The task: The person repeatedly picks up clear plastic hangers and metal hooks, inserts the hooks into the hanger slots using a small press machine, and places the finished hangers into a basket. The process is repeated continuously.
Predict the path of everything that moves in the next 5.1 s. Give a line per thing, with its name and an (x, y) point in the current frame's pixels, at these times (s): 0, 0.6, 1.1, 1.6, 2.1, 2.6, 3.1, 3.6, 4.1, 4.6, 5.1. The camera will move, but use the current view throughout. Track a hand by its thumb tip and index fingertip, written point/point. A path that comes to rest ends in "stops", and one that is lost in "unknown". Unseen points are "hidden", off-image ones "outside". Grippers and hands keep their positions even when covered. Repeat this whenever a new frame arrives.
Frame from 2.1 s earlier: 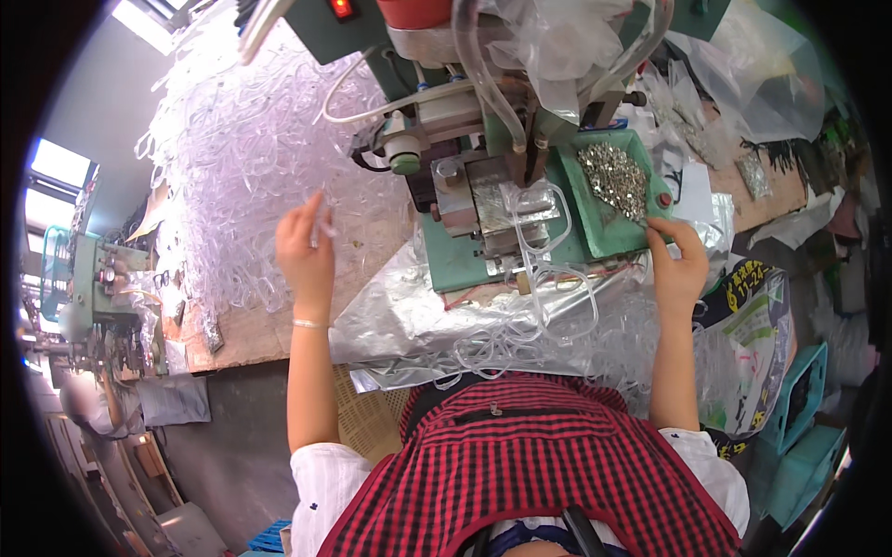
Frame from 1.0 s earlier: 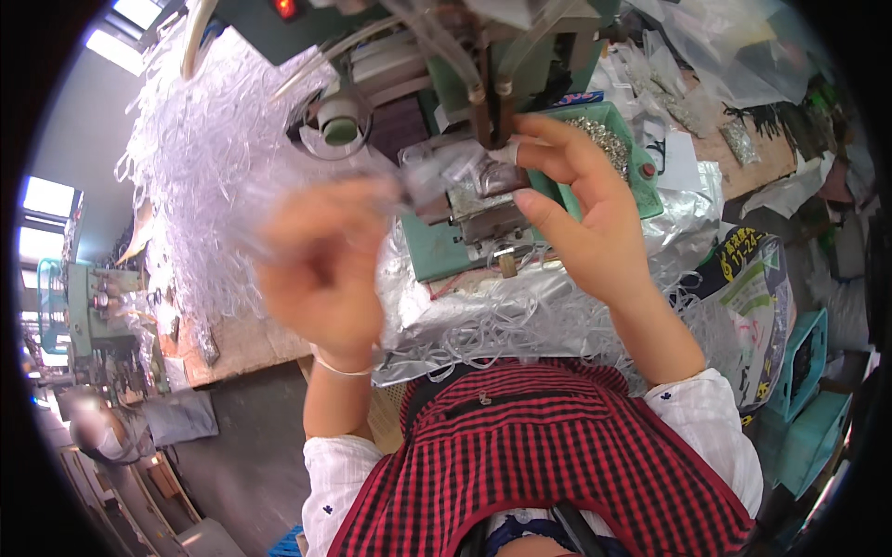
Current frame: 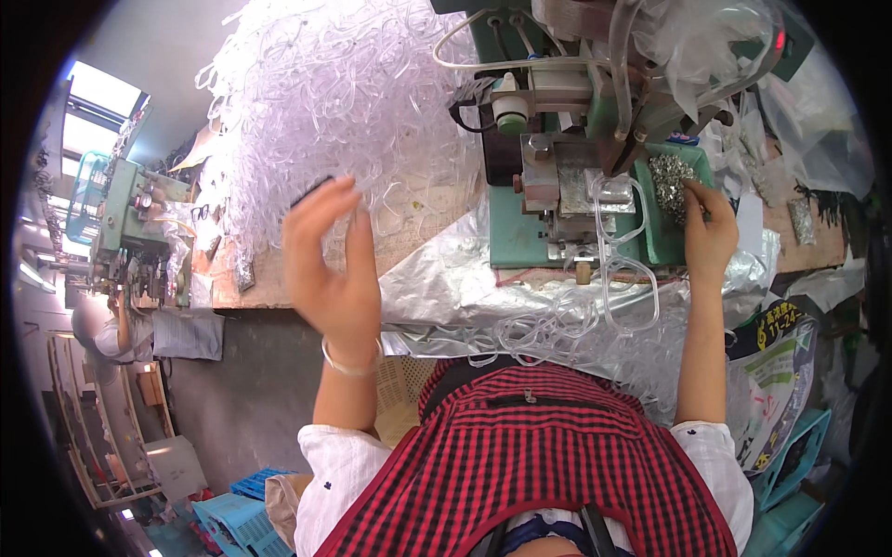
clear plastic eyeglass frame: hidden (398, 193) (427, 180) (497, 71) (617, 253) (615, 252) (615, 252) (615, 252) hidden hidden hidden
clear plastic eyeglass frame: hidden hidden hidden hidden hidden hidden hidden (421, 170) (477, 85) (615, 253) (617, 253)
left hand: (383, 218)/(378, 197) (398, 203)/(403, 185) (412, 181)/(405, 176) (493, 111)/(479, 91) (601, 269)/(608, 265) (436, 281)/(438, 270) (393, 208)/(384, 205) (415, 174)/(412, 176) (474, 114)/(444, 108) (597, 260)/(605, 267) (484, 324)/(492, 315)
right hand: (690, 194)/(690, 184) (706, 234)/(705, 222) (611, 179)/(632, 132) (609, 174)/(634, 127) (707, 235)/(719, 212) (679, 200)/(682, 196) (693, 215)/(697, 209) (629, 175)/(632, 153) (604, 175)/(615, 129) (694, 219)/(706, 196) (682, 200)/(682, 196)

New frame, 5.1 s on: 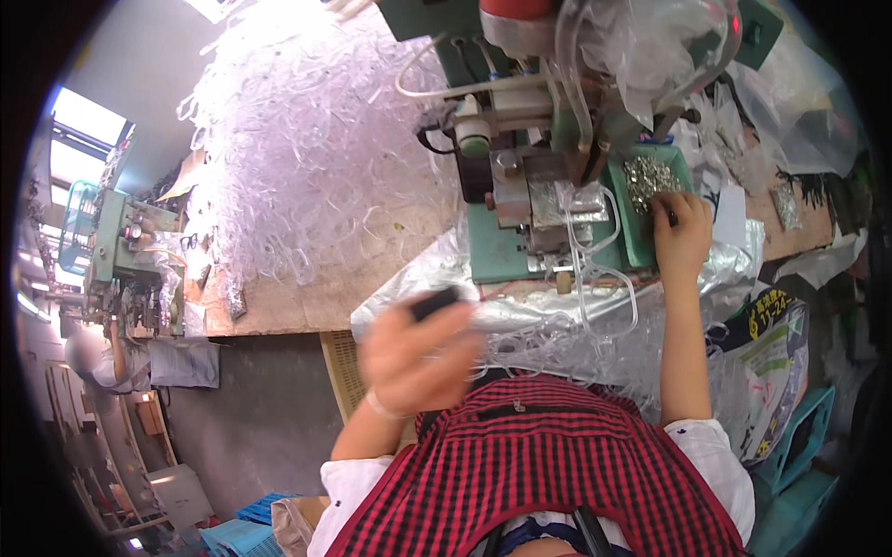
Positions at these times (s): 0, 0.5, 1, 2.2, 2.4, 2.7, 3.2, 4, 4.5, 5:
clear plastic eyeglass frame: hidden (390, 212) (393, 195) (599, 261) (599, 256) (599, 256) (599, 256) (599, 256) hidden hidden
clear plastic eyeglass frame: hidden hidden hidden hidden hidden hidden (355, 178) (450, 152) (594, 256) (594, 262)
left hand: (466, 341)/(472, 331) (401, 215)/(389, 224) (378, 198)/(376, 197) (576, 280)/(585, 277) (532, 320)/(543, 313) (361, 202)/(354, 194) (367, 190)/(363, 186) (434, 169)/(427, 160) (571, 273)/(578, 275) (345, 254)/(331, 237)
right hand: (662, 201)/(662, 196) (681, 218)/(685, 209) (594, 183)/(602, 153) (650, 214)/(659, 198) (655, 196)/(659, 196) (661, 189)/(662, 183) (682, 238)/(683, 228) (584, 200)/(604, 144) (662, 228)/(672, 231) (667, 212)/(669, 206)

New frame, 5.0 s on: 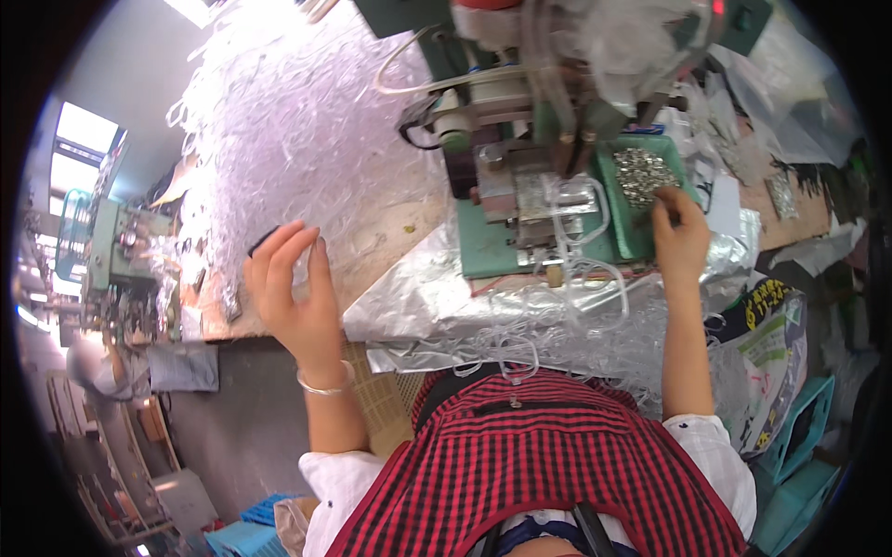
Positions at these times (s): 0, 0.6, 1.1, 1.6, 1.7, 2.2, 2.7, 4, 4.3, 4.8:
clear plastic eyeglass frame: hidden (330, 242) (361, 233) (568, 252) (569, 249) (579, 254) (579, 254) hidden hidden hidden
clear plastic eyeglass frame: hidden hidden hidden hidden hidden hidden (372, 182) (568, 252) (567, 250) (585, 252)
left hand: (334, 253)/(319, 237) (347, 263)/(349, 247) (372, 234)/(372, 225) (554, 274)/(566, 273) (558, 276)/(566, 272) (445, 296)/(452, 288) (387, 182)/(377, 185) (553, 276)/(577, 269) (567, 272)/(600, 264) (387, 199)/(374, 197)
right hand: (658, 203)/(660, 197) (665, 228)/(666, 215) (566, 174)/(584, 125) (649, 180)/(652, 155) (662, 190)/(666, 171) (649, 185)/(655, 183) (667, 192)/(671, 185) (640, 184)/(645, 172) (651, 181)/(653, 175) (658, 183)/(658, 172)

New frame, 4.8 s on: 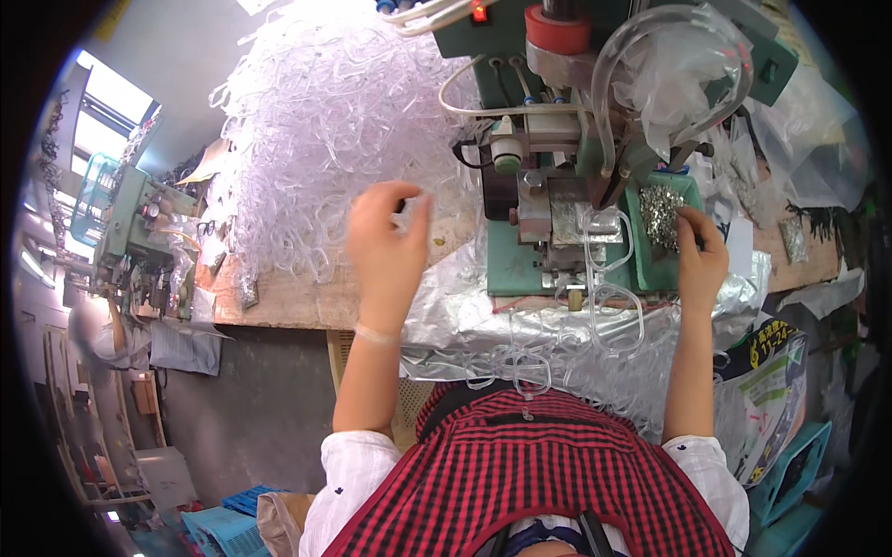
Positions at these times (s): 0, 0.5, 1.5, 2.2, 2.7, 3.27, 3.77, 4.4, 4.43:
clear plastic eyeglass frame: hidden (371, 225) (535, 248) (509, 133) (511, 150) (618, 272) (602, 278) stops
left hand: (432, 207)/(419, 204) (365, 210)/(373, 213) (480, 256)/(469, 238) (488, 151)/(455, 138) (484, 161)/(455, 141) (595, 292)/(601, 289) (436, 263)/(440, 249) (415, 201)/(417, 196) (421, 206)/(420, 200)
right hand: (682, 223)/(682, 213) (701, 272)/(704, 264) (595, 214)/(616, 165) (589, 212)/(623, 170) (602, 205)/(627, 161) (687, 247)/(693, 226) (681, 229)/(685, 224) (698, 259)/(703, 249) (700, 261)/(704, 251)

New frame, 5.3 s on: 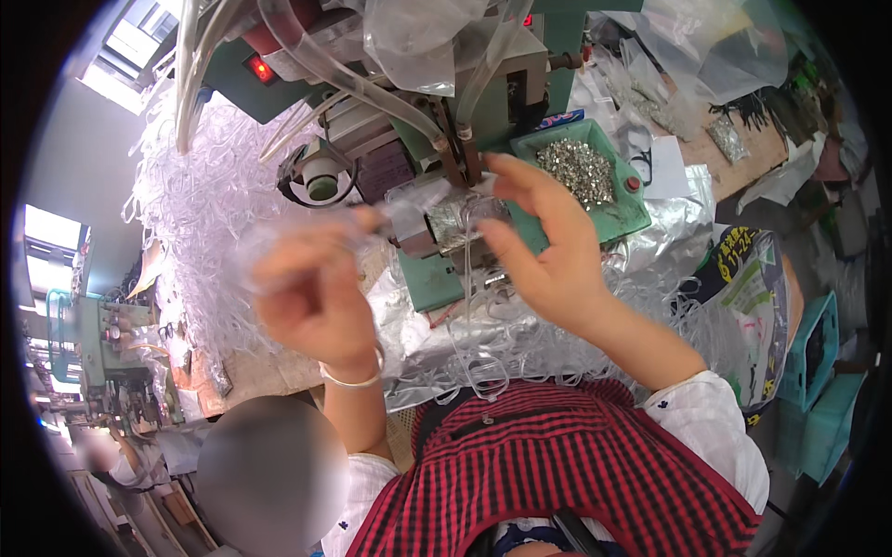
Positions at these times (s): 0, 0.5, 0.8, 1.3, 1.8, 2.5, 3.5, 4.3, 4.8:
clear plastic eyeglass frame: (348, 230) (512, 262) (508, 270) (508, 270) (508, 270) hidden hidden hidden hidden
clear plastic eyeglass frame: hidden hidden hidden hidden (326, 232) (401, 261) (511, 263) stops
clear plastic eyeglass frame: hidden hidden hidden hidden hidden hidden hidden (333, 244) (280, 187)
left hand: (337, 246)/(334, 242) (502, 286)/(505, 281) (360, 367)/(348, 357) (345, 257)/(354, 249) (326, 245)/(323, 246) (411, 273)/(396, 269) (360, 184)/(320, 167) (339, 245)/(330, 243) (289, 211)/(260, 208)
right hand: (499, 213)/(503, 161) (578, 172)/(581, 165) (608, 185)/(608, 175) (605, 197)/(605, 187) (504, 189)/(503, 156) (527, 196)/(524, 166) (588, 163)/(590, 159) (500, 185)/(501, 156) (479, 204)/(489, 141)

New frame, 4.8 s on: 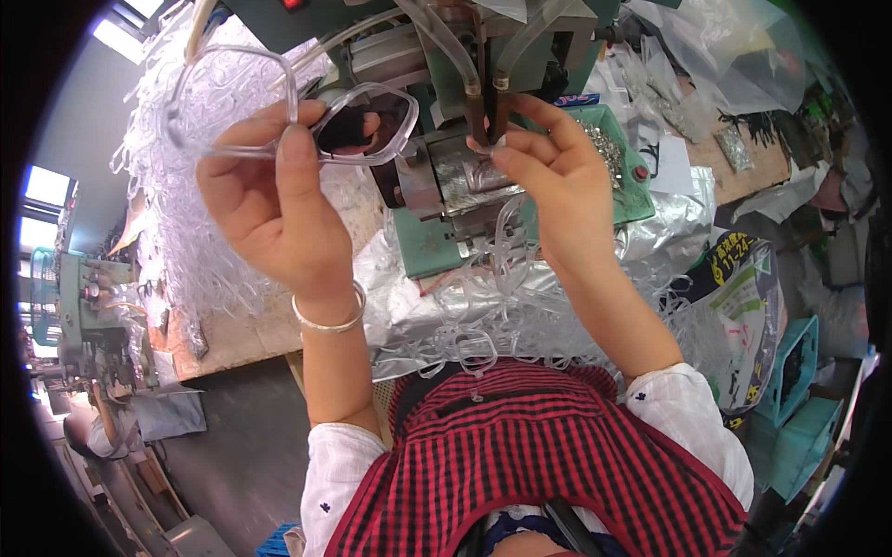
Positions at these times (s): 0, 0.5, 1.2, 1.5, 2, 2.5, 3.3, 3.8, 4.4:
clear plastic eyeglass frame: (293, 114) (524, 233) (513, 236) (513, 236) (513, 236) hidden hidden hidden hidden
clear plastic eyeglass frame: hidden hidden hidden hidden (315, 178) (327, 203) (520, 235) (529, 234) (529, 234)
left hand: (297, 145)/(264, 139) (505, 249)/(509, 254) (416, 214)/(356, 171) (407, 202)/(370, 168) (321, 179)/(316, 177) (321, 181)/(326, 190) (507, 209)/(539, 237) (448, 273)/(464, 273) (353, 205)/(339, 197)
right hand: (495, 168)/(511, 107) (595, 163)/(601, 158) (596, 160)/(597, 152) (585, 159)/(588, 152) (565, 171)/(563, 155) (496, 159)/(506, 107) (598, 156)/(603, 152) (607, 161)/(613, 159) (601, 163)/(602, 155)

